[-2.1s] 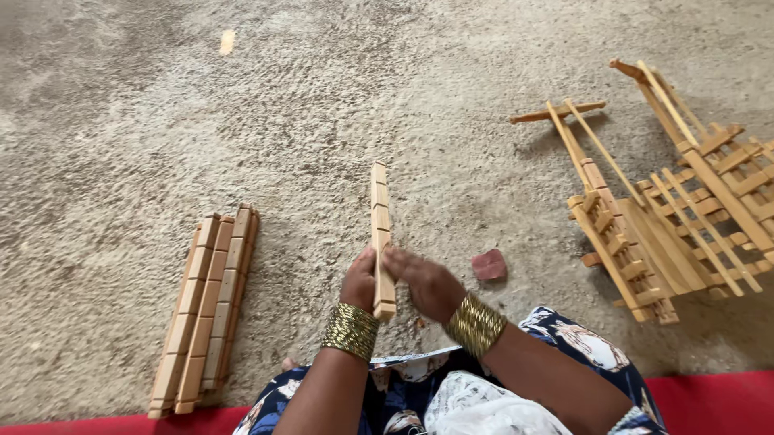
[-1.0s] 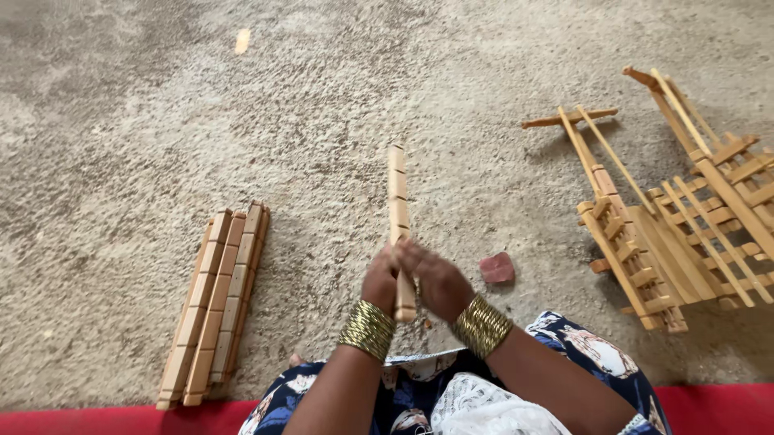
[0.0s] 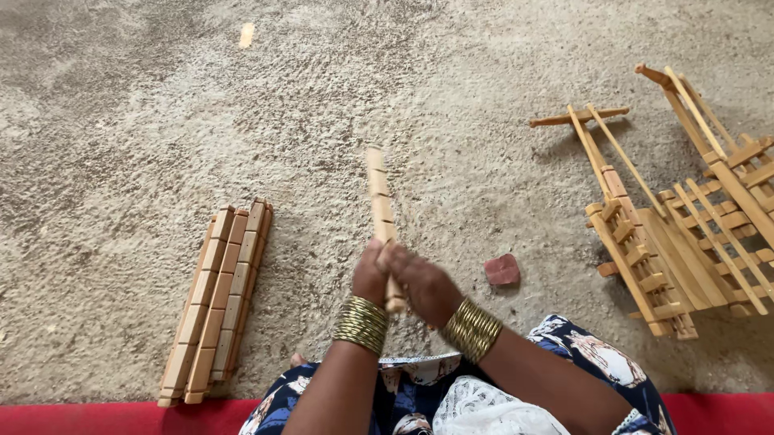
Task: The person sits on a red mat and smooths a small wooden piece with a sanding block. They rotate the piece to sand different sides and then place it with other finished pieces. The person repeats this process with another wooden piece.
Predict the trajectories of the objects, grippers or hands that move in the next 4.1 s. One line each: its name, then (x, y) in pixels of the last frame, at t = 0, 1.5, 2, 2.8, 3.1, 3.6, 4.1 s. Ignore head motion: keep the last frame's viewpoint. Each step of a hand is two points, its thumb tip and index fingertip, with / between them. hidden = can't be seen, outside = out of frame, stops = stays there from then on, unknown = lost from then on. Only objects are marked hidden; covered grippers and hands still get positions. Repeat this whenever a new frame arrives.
grooved wooden stick: (385, 227) (362, 224) (403, 232) (364, 231) (403, 230) (362, 227) (383, 224)
small worn pale sandpaper: hidden (374, 277) (374, 275) (374, 272) (376, 271) (378, 268) (384, 260)
left hand: (378, 244)/(395, 248) (353, 234)/(375, 235) (389, 250)/(409, 253) (356, 244)/(375, 242) (390, 252)/(404, 251) (369, 240)/(371, 232) (375, 245)/(381, 229)
right hand: (400, 265)/(389, 259) (406, 267)/(387, 264) (412, 258)/(399, 243) (406, 270)/(386, 263) (413, 257)/(398, 243) (406, 277)/(385, 265) (401, 274)/(385, 268)

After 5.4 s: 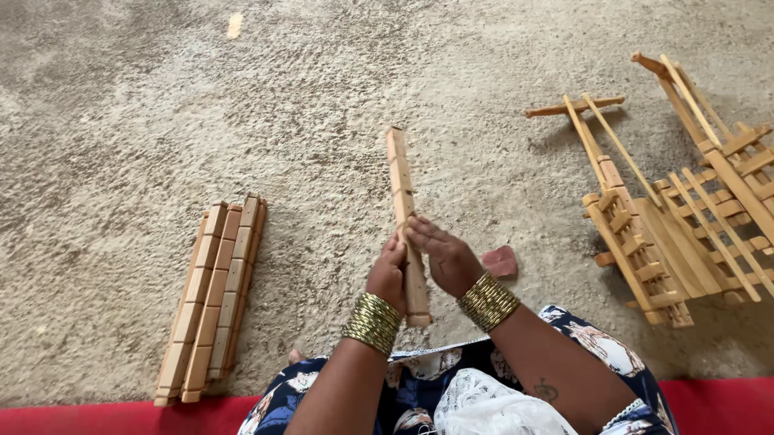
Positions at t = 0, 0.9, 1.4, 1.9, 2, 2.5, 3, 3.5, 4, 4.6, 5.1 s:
grooved wooden stick: (406, 225) (351, 217) (416, 233) (383, 223) (397, 226) (377, 223) (349, 216) (400, 226) (364, 214) (340, 216) (344, 212)
small worn pale sandpaper: (406, 230) (370, 268) (415, 220) (400, 236) (397, 240) (381, 257) (362, 283) (399, 231) (375, 259) (360, 285) (358, 288)
left hand: (398, 243)/(407, 231) (348, 227)/(373, 232) (408, 250)/(422, 259) (387, 241)/(390, 235) (397, 236)/(404, 233) (367, 230)/(391, 235) (343, 232)/(354, 222) (391, 240)/(405, 240) (359, 231)/(382, 229) (347, 230)/(366, 231) (337, 226)/(348, 213)
right hand: (423, 245)/(401, 238) (408, 265)/(382, 262) (425, 237)/(405, 233) (411, 254)/(394, 244) (417, 251)/(399, 237) (409, 260)/(386, 257) (398, 276)/(374, 275) (407, 255)/(389, 246) (398, 266)/(374, 262) (390, 276)/(370, 280) (393, 286)/(365, 286)

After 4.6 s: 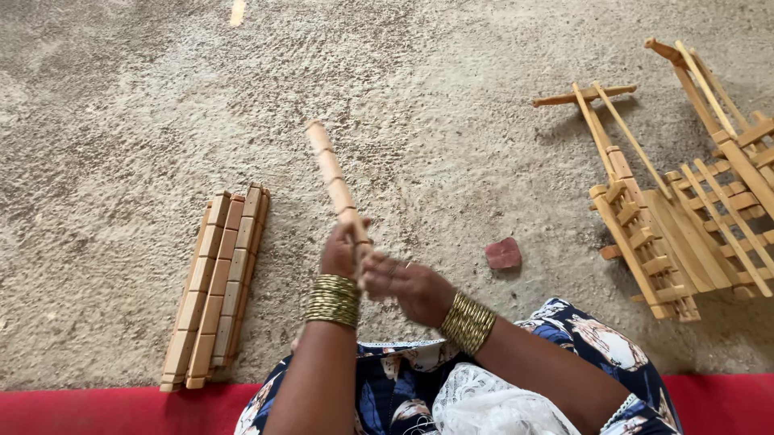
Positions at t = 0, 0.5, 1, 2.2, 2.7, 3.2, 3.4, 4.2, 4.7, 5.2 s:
grooved wooden stick: (343, 207) (347, 202) (406, 221) (386, 215) (379, 213) (423, 226) (389, 219) (383, 216) (395, 220) (430, 233)
small worn pale sandpaper: (363, 275) (360, 279) (405, 223) (387, 238) (379, 241) (422, 203) (386, 231) (384, 234) (393, 229) (432, 197)
left hand: (351, 221)/(369, 222) (340, 217)/(352, 204) (397, 230)/(408, 218) (373, 223)/(396, 227) (368, 216)/(388, 223) (411, 236)/(425, 247) (378, 222)/(397, 224) (375, 223)/(391, 221) (388, 228)/(402, 225) (418, 241)/(435, 244)
right hand: (393, 267)/(373, 271) (395, 278)/(367, 277) (419, 237)/(396, 228) (414, 243)/(389, 239) (415, 247)/(391, 239) (435, 224)/(413, 211) (414, 244)/(396, 231) (410, 249)/(389, 239) (420, 238)/(397, 231) (438, 224)/(418, 210)

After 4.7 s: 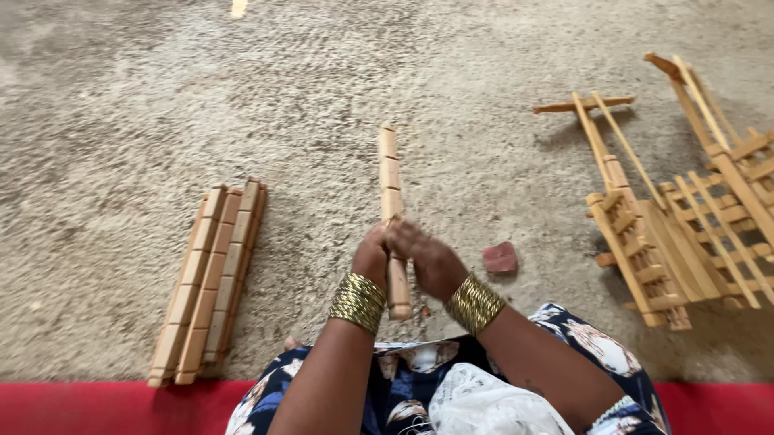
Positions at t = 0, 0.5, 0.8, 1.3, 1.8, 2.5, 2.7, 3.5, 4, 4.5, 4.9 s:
grooved wooden stick: (393, 220) (428, 235) (374, 217) (425, 229) (378, 210) (351, 215) (403, 229) (420, 238) (368, 222) (377, 223) (409, 237)
small worn pale sandpaper: (391, 230) (430, 198) (374, 242) (431, 201) (385, 237) (369, 260) (400, 224) (417, 207) (368, 254) (374, 239) (407, 218)
left hand: (385, 228)/(399, 226) (415, 242)/(432, 246) (366, 222)/(385, 224) (416, 240)/(422, 234) (367, 218)/(385, 218) (340, 225)/(356, 222) (392, 235)/(407, 234) (409, 239)/(429, 249) (353, 224)/(377, 227) (362, 223)/(384, 229) (398, 235)/(416, 248)
right hand: (417, 240)/(395, 231) (436, 226)/(416, 212) (399, 253)/(382, 243) (440, 221)/(418, 207) (409, 253)/(391, 239) (395, 269)/(376, 262) (408, 247)/(397, 232) (419, 231)/(405, 220) (399, 258)/(376, 256) (396, 257)/(380, 244) (419, 238)/(400, 224)

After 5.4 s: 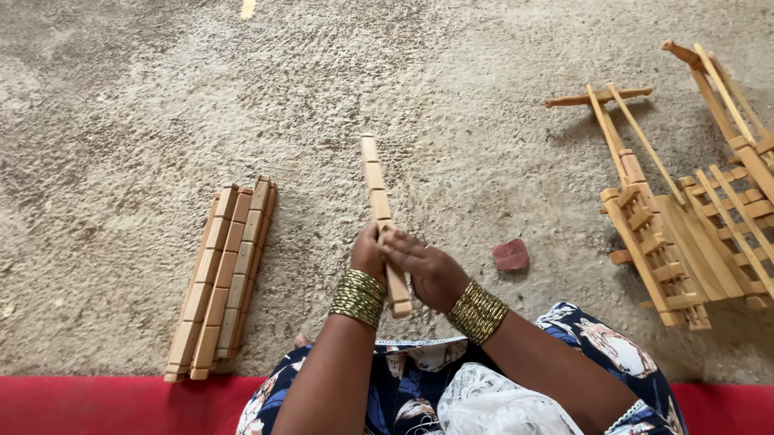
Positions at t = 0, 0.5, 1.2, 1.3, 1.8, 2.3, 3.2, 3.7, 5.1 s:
grooved wooden stick: (385, 224) (401, 227) (405, 226) (408, 228) (405, 231) (419, 241) (411, 245) (419, 249) (395, 242)
small worn pale sandpaper: (383, 236) (399, 224) (399, 225) (399, 225) (399, 224) (430, 203) (435, 215) (438, 221) (448, 223)
left hand: (378, 221)/(394, 226) (397, 234)/(405, 241) (399, 242)/(404, 212) (406, 240)/(416, 216) (399, 241)/(420, 212) (410, 257)/(425, 224) (402, 253)/(413, 225) (410, 257)/(426, 236) (400, 230)/(412, 230)
right hand: (409, 252)/(394, 241) (422, 243)/(403, 227) (432, 234)/(413, 220) (433, 231)/(412, 219) (427, 237)/(409, 221) (439, 221)/(424, 206) (424, 246)/(405, 222) (446, 222)/(433, 203) (456, 222)/(441, 212)

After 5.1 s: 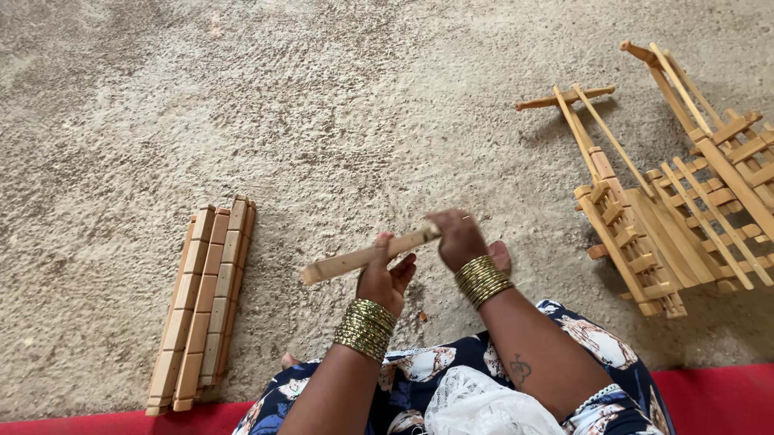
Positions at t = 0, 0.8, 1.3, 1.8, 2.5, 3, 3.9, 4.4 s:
grooved wooden stick: (380, 251) (373, 244) (367, 244) (368, 240) (366, 241) (365, 246) (364, 223) (355, 222)
reddish sandpaper piece: (498, 256) (498, 256) (498, 256) (498, 256) (498, 256) (498, 256) (457, 261) hidden
left hand: (383, 239)/(396, 239) (369, 248)/(362, 232) (345, 233)/(351, 235) (336, 235)/(344, 237) (342, 235)/(350, 235) (344, 233)/(352, 233) (351, 224)/(340, 221) (334, 220)/(327, 213)
right hand: (438, 227)/(423, 219) (423, 231)/(410, 217) (433, 224)/(428, 206) (404, 237)/(390, 228) (404, 238)/(392, 229) (423, 245)/(406, 217) (467, 260)/(474, 237) (466, 236)/(467, 231)

